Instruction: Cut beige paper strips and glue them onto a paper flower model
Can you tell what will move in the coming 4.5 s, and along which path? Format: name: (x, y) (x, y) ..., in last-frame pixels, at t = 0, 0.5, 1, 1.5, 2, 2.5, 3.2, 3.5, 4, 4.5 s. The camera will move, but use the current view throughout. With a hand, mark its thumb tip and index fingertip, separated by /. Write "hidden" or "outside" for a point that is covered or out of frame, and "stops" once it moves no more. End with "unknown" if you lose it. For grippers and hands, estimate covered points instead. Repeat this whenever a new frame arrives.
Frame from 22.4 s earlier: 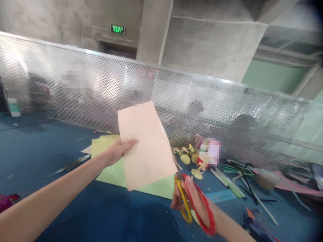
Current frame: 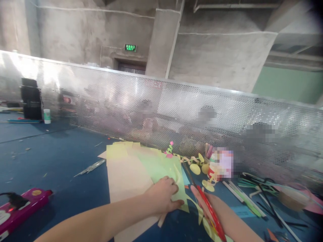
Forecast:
red and yellow scissors: hidden (205, 201) (200, 210) (196, 218) (203, 218) stops
narrow beige paper strip: (163, 216) (170, 192) (163, 193) (181, 189) (186, 181) (197, 202) (217, 211) (209, 181) (231, 241) (226, 236)
left hand: (183, 205)/(179, 196) (170, 192)/(177, 186) (172, 174)/(173, 177) (179, 171)/(176, 164) (183, 162)/(184, 162) (179, 158)/(179, 160) (199, 175)/(197, 173) (202, 181)/(204, 182) (195, 187)/(196, 188) (193, 183)/(195, 186)

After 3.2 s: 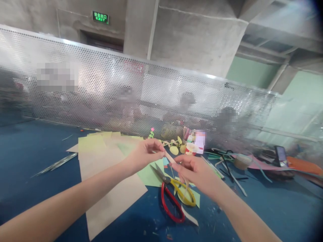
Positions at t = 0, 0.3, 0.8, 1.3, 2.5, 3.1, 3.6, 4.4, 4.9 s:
narrow beige paper strip: (179, 184) (174, 159) (190, 207) (186, 203) (176, 192) (175, 185) (177, 190) (175, 184) (177, 186)
left hand: (166, 154)/(164, 152) (168, 159)/(170, 160) (164, 166)/(165, 167) (162, 162)/(164, 165) (168, 159)/(165, 160) (170, 156)/(167, 157) (170, 159)/(170, 158) (174, 164)/(173, 163) (171, 158)/(171, 159)
right hand: (173, 164)/(171, 168) (181, 165)/(179, 167) (172, 171)/(171, 173) (166, 168)/(168, 171) (170, 161)/(171, 164) (173, 157)/(173, 156) (175, 160)/(171, 160) (175, 160)/(179, 157) (175, 161)/(173, 158)

